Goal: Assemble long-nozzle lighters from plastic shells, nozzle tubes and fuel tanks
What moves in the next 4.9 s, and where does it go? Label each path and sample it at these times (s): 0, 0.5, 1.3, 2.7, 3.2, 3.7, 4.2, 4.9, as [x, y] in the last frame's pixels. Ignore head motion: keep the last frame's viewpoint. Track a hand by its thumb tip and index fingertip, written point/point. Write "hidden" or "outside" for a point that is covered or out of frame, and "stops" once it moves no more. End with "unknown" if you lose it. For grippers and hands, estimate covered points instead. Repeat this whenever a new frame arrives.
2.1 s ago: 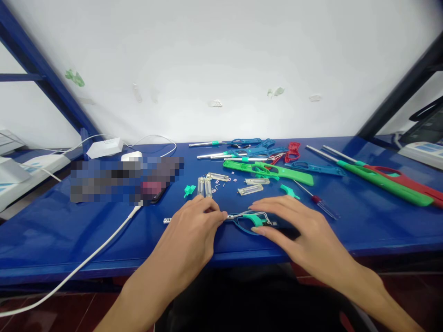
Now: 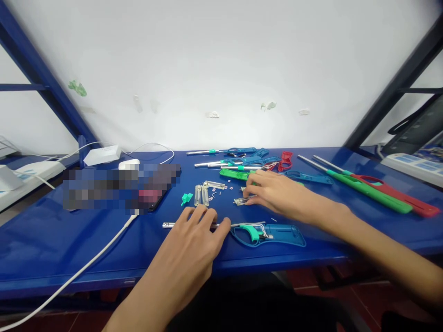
clear plastic fuel tank: [244, 200] [272, 186] [296, 196] [274, 215] [269, 224] [267, 226] [265, 226] [260, 229]
left hand: [202, 232]/[227, 223] [221, 185]/[224, 187] [229, 184]/[225, 187] [247, 212]/[245, 213] [255, 223]/[253, 228] [257, 227]/[253, 231] [256, 226]/[257, 237] [253, 223]/[253, 238]
right hand: [247, 202]/[244, 199] [277, 191]/[275, 188] [297, 204]/[289, 196] [271, 218]/[268, 213] [273, 226]/[266, 225] [275, 227]/[267, 226] [278, 222]/[264, 219] [273, 219]/[251, 220]

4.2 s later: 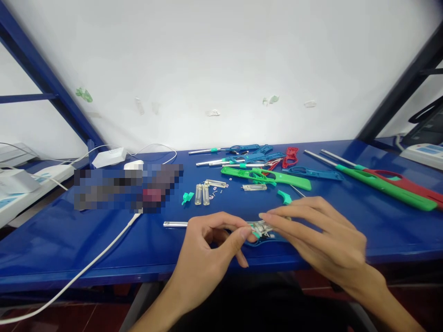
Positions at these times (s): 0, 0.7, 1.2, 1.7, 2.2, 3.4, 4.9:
clear plastic fuel tank: [263, 226] [259, 229] [257, 226] [296, 216] [288, 224] [285, 222] [284, 223]
left hand: [255, 225]/[256, 236] [252, 222]/[253, 238] [247, 218]/[251, 236] [248, 213]/[259, 213] [261, 220]/[263, 228] [259, 222]/[263, 229] [251, 223]/[265, 225]
right hand: [280, 221]/[263, 218] [275, 218]/[251, 219] [271, 219]/[248, 215] [298, 217]/[287, 217] [291, 222]/[279, 222] [291, 222]/[277, 217] [291, 226]/[279, 218]

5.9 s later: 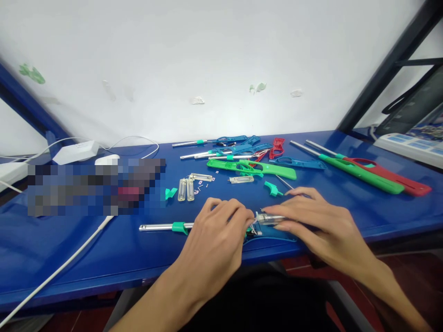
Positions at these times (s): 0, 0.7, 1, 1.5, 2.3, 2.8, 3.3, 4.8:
left hand: [249, 218]/[255, 224] [240, 219]/[251, 226] [240, 220]/[252, 225] [241, 219]/[253, 223] [235, 227]/[243, 223] [231, 226]/[242, 223] [221, 230]/[242, 220] [216, 237]/[247, 222]
right hand: [277, 222]/[265, 213] [276, 221]/[263, 212] [276, 222]/[263, 213] [275, 219]/[262, 214] [273, 219]/[263, 215] [276, 215]/[265, 210] [279, 217]/[267, 216] [286, 228]/[262, 220]

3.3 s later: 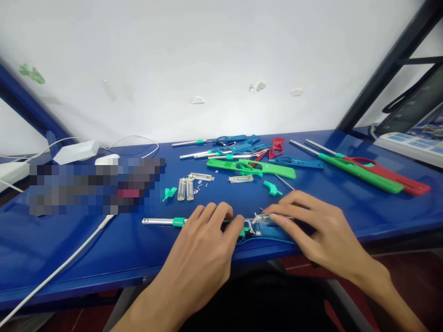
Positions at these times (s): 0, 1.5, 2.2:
left hand: [220, 229]/[242, 219] [215, 236]/[246, 221] [237, 249]/[252, 232]
right hand: [278, 217]/[266, 216] [284, 227]/[261, 220] [298, 231]/[260, 218]

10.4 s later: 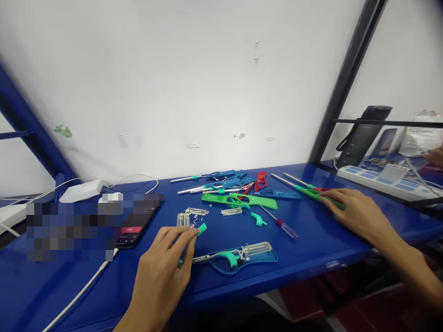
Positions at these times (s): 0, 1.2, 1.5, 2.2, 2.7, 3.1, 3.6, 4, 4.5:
teal plastic trigger: [201, 229] [200, 240] stops
left hand: [192, 239]/[201, 233] [192, 243]/[202, 237] [185, 244]/[199, 234] [186, 245]/[200, 237] [184, 244]/[200, 236] [177, 241]/[183, 219] [175, 241]/[180, 220] [178, 242]/[186, 223] [183, 243]/[192, 231]

